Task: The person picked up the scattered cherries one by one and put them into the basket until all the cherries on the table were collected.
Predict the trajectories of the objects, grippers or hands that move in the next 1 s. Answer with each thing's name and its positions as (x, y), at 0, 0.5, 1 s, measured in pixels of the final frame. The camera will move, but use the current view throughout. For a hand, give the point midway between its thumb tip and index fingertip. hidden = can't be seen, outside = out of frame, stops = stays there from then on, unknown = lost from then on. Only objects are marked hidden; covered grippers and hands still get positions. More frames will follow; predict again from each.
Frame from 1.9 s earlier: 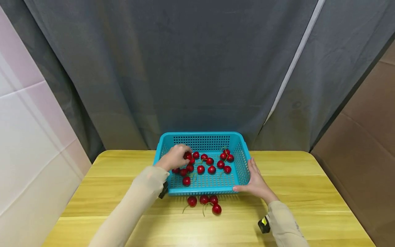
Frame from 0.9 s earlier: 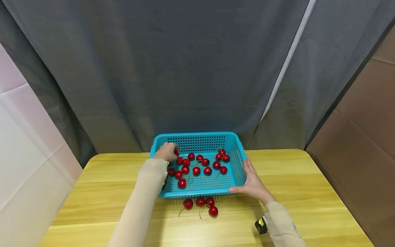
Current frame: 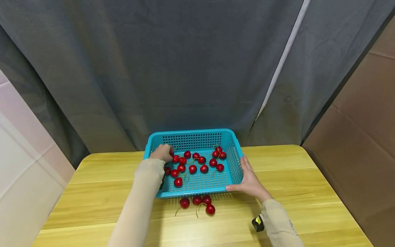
left hand: (165, 157) (169, 154) (177, 158)

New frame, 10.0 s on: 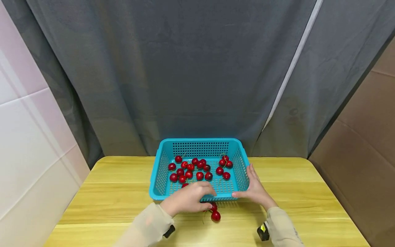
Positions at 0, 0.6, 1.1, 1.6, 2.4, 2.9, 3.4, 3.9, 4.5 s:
red cherry: (216, 216) (216, 216) (216, 219) (217, 222) (217, 221) (210, 208) (211, 191) (211, 177) (213, 169)
left hand: (205, 200) (210, 218) (212, 219) (211, 220) (212, 220) (206, 208) (206, 192) (207, 179) (209, 170)

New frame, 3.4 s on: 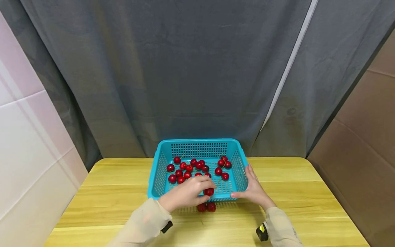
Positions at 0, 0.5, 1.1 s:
red cherry: (209, 191) (210, 178) (212, 169)
left hand: (205, 192) (206, 179) (207, 171)

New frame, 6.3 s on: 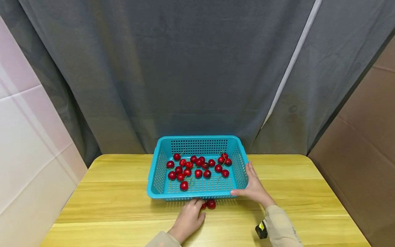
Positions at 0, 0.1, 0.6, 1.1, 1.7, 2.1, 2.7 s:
red cherry: (203, 205) (203, 205) (203, 208) (202, 212) (205, 215) (210, 214) (209, 194)
left hand: (196, 206) (195, 207) (195, 207) (195, 211) (198, 215) (203, 214) (202, 194)

